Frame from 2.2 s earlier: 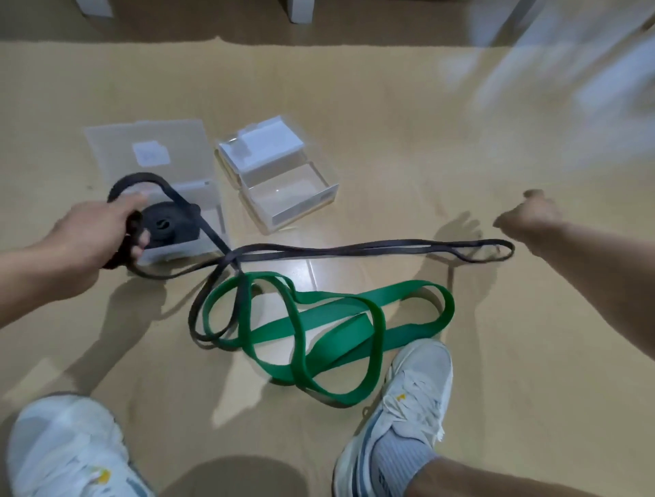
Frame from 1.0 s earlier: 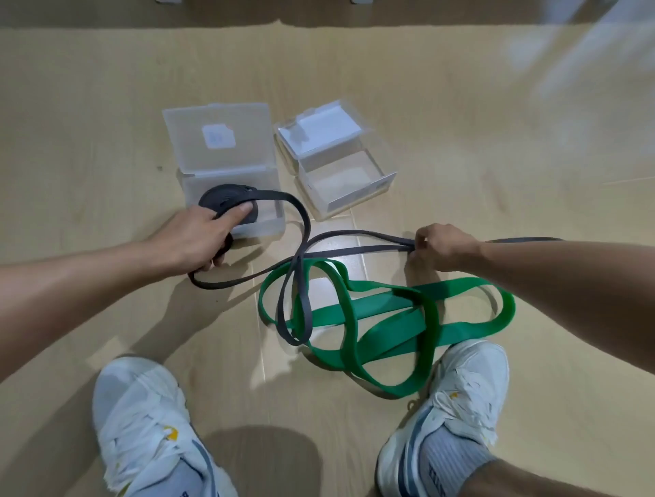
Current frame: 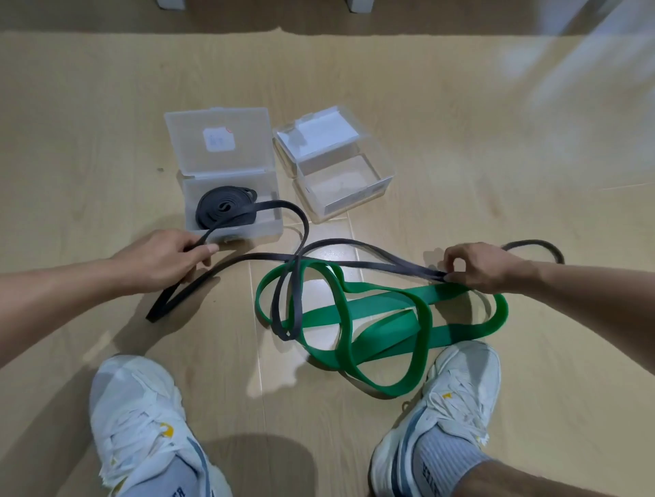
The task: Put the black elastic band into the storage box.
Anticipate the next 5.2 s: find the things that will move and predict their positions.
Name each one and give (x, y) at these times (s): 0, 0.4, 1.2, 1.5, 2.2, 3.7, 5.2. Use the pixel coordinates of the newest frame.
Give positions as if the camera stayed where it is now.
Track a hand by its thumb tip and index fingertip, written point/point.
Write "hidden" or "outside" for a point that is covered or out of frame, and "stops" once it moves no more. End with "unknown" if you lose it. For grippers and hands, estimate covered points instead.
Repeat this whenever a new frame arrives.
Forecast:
black elastic band: (297, 256) (300, 254) (355, 230) (342, 225) (302, 212) (315, 231) (339, 281)
left hand: (217, 242)/(206, 268) (244, 223)/(233, 253) (214, 222)/(206, 240) (255, 216)/(227, 237) (274, 185)/(269, 171) (294, 237)/(313, 232) (333, 269)/(337, 280)
right hand: (443, 278)/(448, 276) (426, 289)/(433, 295) (618, 192)/(625, 193) (447, 206)/(440, 191) (284, 230)/(296, 204) (316, 250)/(316, 217) (312, 291)/(322, 234)

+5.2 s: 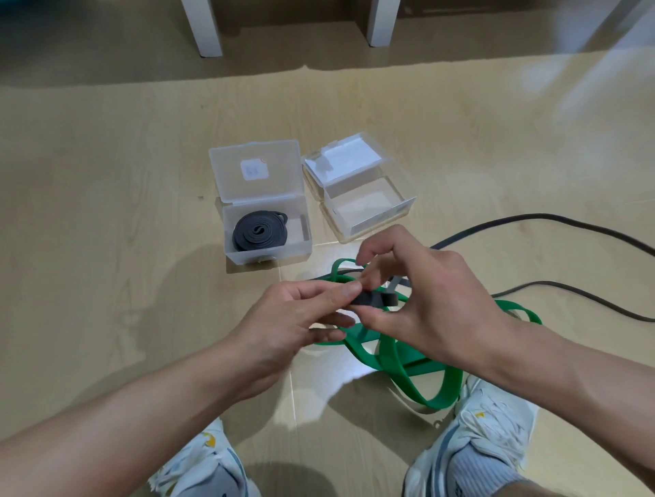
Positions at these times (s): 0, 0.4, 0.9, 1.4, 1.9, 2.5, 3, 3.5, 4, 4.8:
black elastic band: (372, 298) (372, 296) (368, 297) (371, 276) (363, 273) (363, 290) (362, 281) (364, 280) (357, 279) (354, 289)
left hand: (367, 288)/(370, 298) (367, 298)/(371, 307) (347, 291)/(373, 302) (358, 272)/(376, 292) (340, 269)/(373, 289) (369, 296)/(374, 296) (351, 270)/(374, 290) (334, 262)/(382, 284) (380, 311)/(358, 278) (352, 289)/(355, 284)
right hand: (348, 308)/(358, 256) (342, 314)/(334, 250) (349, 303)/(378, 276) (363, 282)/(379, 279) (359, 286)/(376, 257) (358, 306)/(375, 273) (359, 289)/(378, 278) (357, 295)/(362, 254) (355, 286)/(382, 268) (366, 273)/(353, 256)

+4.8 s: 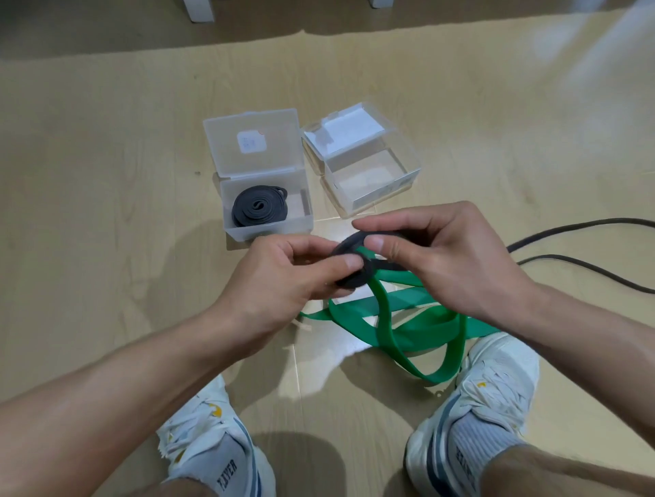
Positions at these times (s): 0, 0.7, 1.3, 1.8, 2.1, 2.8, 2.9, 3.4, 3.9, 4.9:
black elastic band: (356, 258) (349, 233) (360, 268) (361, 235) (360, 260) (361, 257) (361, 256) (372, 267) (364, 256) (362, 279)
left hand: (355, 259)/(358, 254) (340, 234)/(345, 226) (364, 280)/(365, 256) (357, 254)/(342, 240) (371, 272)/(363, 254) (366, 276)/(360, 253) (368, 277)/(357, 257) (362, 284)/(364, 265) (349, 268)/(349, 254) (378, 292)/(373, 267)
right hand: (369, 242)/(356, 224) (371, 235)/(377, 223) (381, 261)/(348, 246) (366, 250)/(382, 221) (374, 262)/(363, 249) (374, 264)/(376, 258) (372, 263)/(373, 250) (375, 273)/(398, 250) (374, 268)/(398, 249) (375, 285)/(370, 274)

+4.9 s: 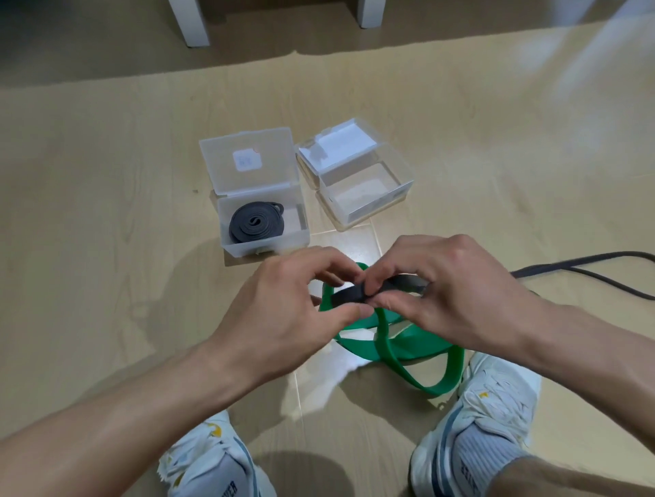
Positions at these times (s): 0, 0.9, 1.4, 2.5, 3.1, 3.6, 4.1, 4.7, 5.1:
black elastic band: (356, 293) (357, 283) (359, 282) (364, 285) (356, 297) (358, 286) (363, 299) (357, 316) (353, 314)
left hand: (373, 306)/(367, 281) (368, 294)/(367, 277) (354, 281)/(348, 274) (354, 301)/(336, 289) (373, 315)/(372, 288) (351, 297)/(335, 292) (359, 303)/(355, 291) (359, 313)/(359, 302) (351, 304)/(350, 294)
right hand: (370, 299)/(364, 288) (371, 290)/(372, 274) (377, 281)/(387, 262) (379, 287)/(390, 264) (372, 303)/(374, 292) (373, 288)/(375, 271) (374, 294)/(368, 265) (375, 304)/(365, 289) (374, 309)/(378, 294)

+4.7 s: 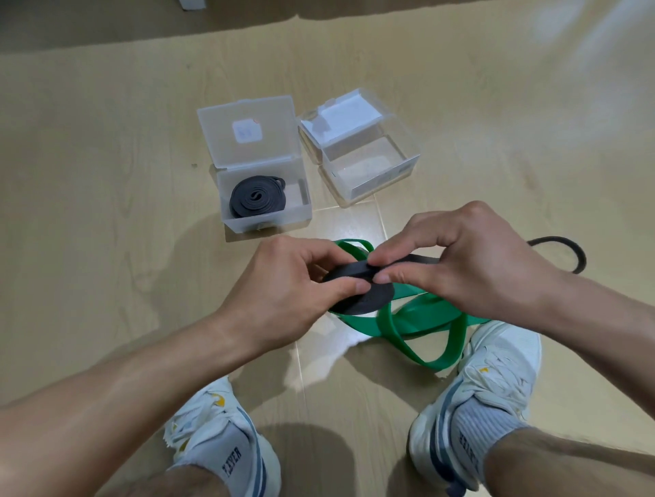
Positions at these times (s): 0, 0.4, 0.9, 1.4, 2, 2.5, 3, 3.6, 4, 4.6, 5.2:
black elastic band: (360, 287) (356, 285) (358, 257) (363, 284) (366, 258) (369, 275) (361, 290) (362, 287) (360, 280) (375, 268) (366, 284)
left hand: (363, 285)/(363, 273) (355, 276)/(353, 266) (340, 252)/(333, 243) (382, 301)/(379, 278) (356, 269)/(337, 256) (354, 271)/(358, 257) (376, 291)/(370, 279) (381, 278)/(364, 275) (362, 276)/(353, 265) (360, 271)/(351, 264) (369, 278)/(373, 268)
right hand: (379, 275)/(369, 260) (378, 280)/(382, 265) (391, 264)/(402, 245) (378, 290)/(362, 285) (390, 256)/(397, 233) (384, 268)/(396, 247) (381, 280)/(396, 267) (382, 273)/(400, 262) (392, 274)/(409, 257) (390, 265)/(411, 238) (384, 281)/(383, 257)

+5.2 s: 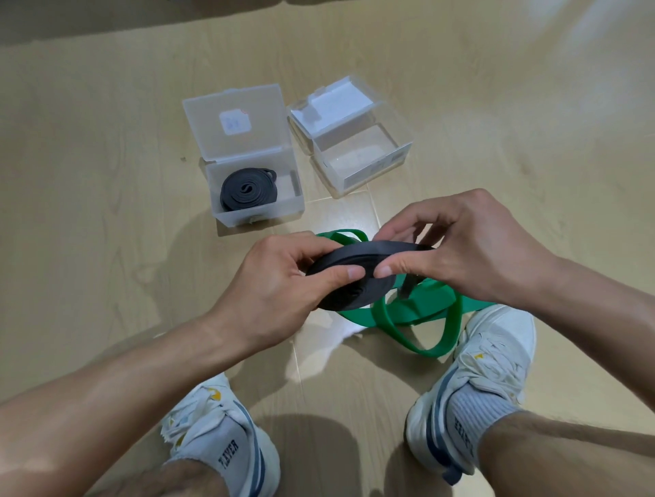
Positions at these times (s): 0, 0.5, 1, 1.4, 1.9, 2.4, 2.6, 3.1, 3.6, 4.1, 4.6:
black elastic band: (356, 274) (359, 256) (365, 278) (362, 293) (360, 286) (360, 290) (358, 290) (366, 304) (350, 292) (347, 292) (356, 321)
left hand: (359, 267)/(363, 257) (352, 253)/(350, 251) (352, 274)/(343, 267) (363, 289)/(364, 280) (368, 300)/(357, 289) (365, 290)/(355, 297) (356, 279)/(361, 278) (377, 287)/(358, 297) (338, 262)/(352, 267) (334, 259)/(348, 262) (357, 289)/(363, 295)
right hand: (374, 270)/(373, 246) (383, 245)/(395, 218) (378, 254)/(371, 231) (368, 283)/(385, 264) (368, 294)/(371, 275) (370, 281)/(364, 262) (375, 274)/(360, 249) (372, 283)/(354, 263) (412, 232)/(401, 220) (420, 219)/(412, 230) (373, 289)/(362, 187)

